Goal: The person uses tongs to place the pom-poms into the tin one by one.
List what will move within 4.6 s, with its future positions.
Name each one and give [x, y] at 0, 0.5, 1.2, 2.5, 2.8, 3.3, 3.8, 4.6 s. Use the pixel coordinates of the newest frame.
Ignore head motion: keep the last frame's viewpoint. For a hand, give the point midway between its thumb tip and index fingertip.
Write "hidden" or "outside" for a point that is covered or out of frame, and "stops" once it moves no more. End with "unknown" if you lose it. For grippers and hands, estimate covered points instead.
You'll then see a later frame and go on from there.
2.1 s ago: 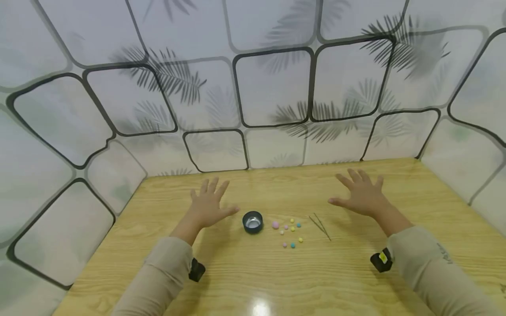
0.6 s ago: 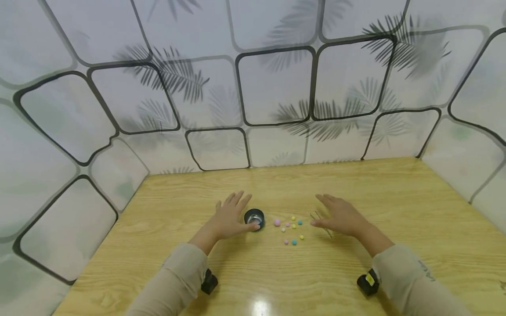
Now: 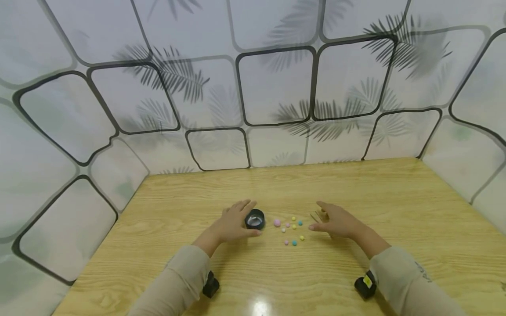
right hand: [313, 213] [314, 214] [319, 218] [319, 216] [317, 215] [316, 219] [313, 221] [311, 223]

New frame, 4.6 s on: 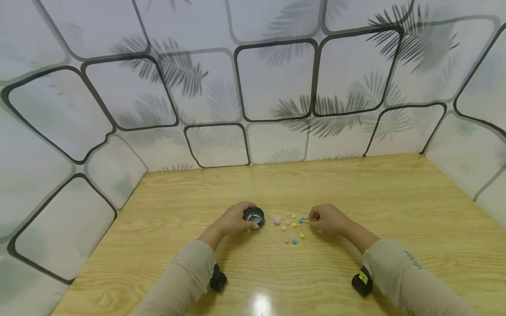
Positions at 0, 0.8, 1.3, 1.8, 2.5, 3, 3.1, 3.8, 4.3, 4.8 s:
metal tweezers: [307, 220] [306, 221] [302, 217] [293, 215] [277, 214] [269, 214] [268, 215] [264, 218] [267, 217] [271, 211]
blue pom-pom: [300, 221] [300, 221] [296, 216] [286, 213] [271, 213] [262, 212] [261, 213] [257, 217] hidden hidden
right hand: [310, 221] [310, 222] [306, 220] [295, 217] [280, 217] [271, 216] [270, 216] [265, 219] [267, 218] [275, 213]

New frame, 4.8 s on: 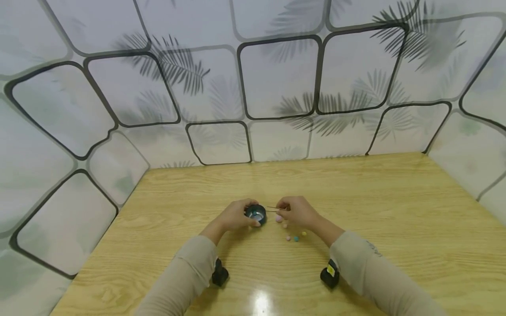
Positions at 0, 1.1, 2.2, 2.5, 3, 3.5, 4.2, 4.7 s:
metal tweezers: [273, 209] [298, 208] [302, 215] [302, 215] [296, 211] [285, 210] [271, 211] [268, 214]
yellow pom-pom: [295, 215] [295, 215] [295, 215] [294, 214] [290, 210] [279, 209] [265, 211] [262, 214]
right hand: [276, 211] [301, 210] [305, 217] [305, 216] [300, 213] [290, 212] [275, 213] [272, 216]

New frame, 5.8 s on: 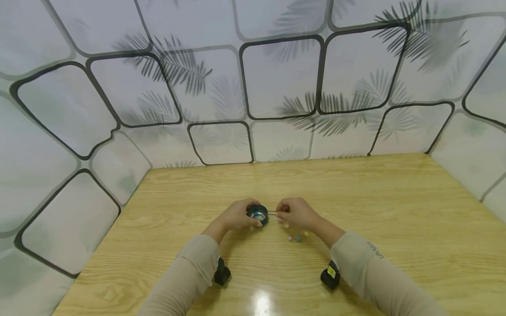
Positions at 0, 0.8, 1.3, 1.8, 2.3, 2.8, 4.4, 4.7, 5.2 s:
metal tweezers: [273, 212] [288, 210] [299, 213] [309, 219] [311, 229] [313, 234] [298, 218] [291, 216] [280, 213]
yellow pom-pom: [306, 233] [306, 233] [306, 233] [306, 233] [306, 233] [306, 233] [291, 219] [285, 216] [274, 213]
right hand: [276, 214] [292, 213] [303, 214] [313, 221] [316, 229] [316, 235] [301, 220] [295, 217] [284, 215]

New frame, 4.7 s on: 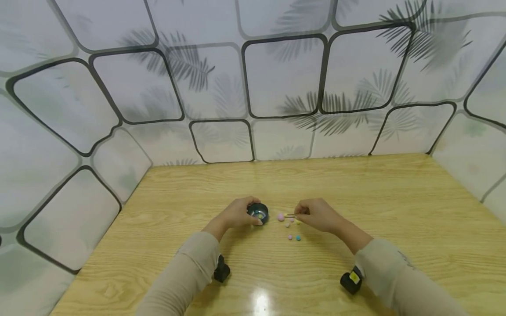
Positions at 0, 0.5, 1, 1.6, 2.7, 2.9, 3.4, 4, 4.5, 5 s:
metal tweezers: [292, 215] [280, 213] [272, 212] [269, 212] [274, 212] [278, 212] [292, 211] [303, 218] stops
yellow pom-pom: [285, 215] [274, 212] [266, 211] [263, 212] hidden hidden hidden hidden hidden hidden
right hand: [295, 217] [284, 214] [276, 213] [272, 214] [278, 214] [282, 213] [296, 214] [307, 220] stops

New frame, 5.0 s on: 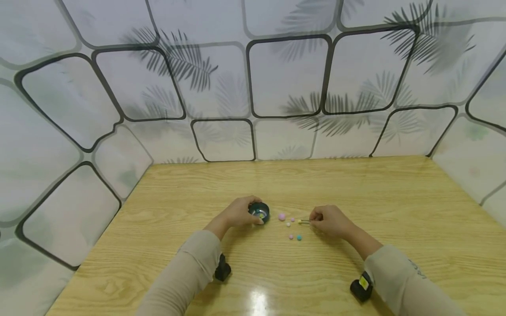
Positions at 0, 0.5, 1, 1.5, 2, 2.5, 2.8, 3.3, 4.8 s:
metal tweezers: [306, 221] [303, 218] [297, 213] [288, 208] [279, 207] [273, 209] [271, 209] [272, 209] [292, 218]
yellow pom-pom: [300, 221] [297, 217] [291, 212] [282, 207] [273, 206] [265, 208] [264, 208] [264, 215] hidden
right hand: [310, 222] [308, 218] [301, 215] [293, 210] [282, 209] [275, 210] [274, 210] [274, 210] [297, 220]

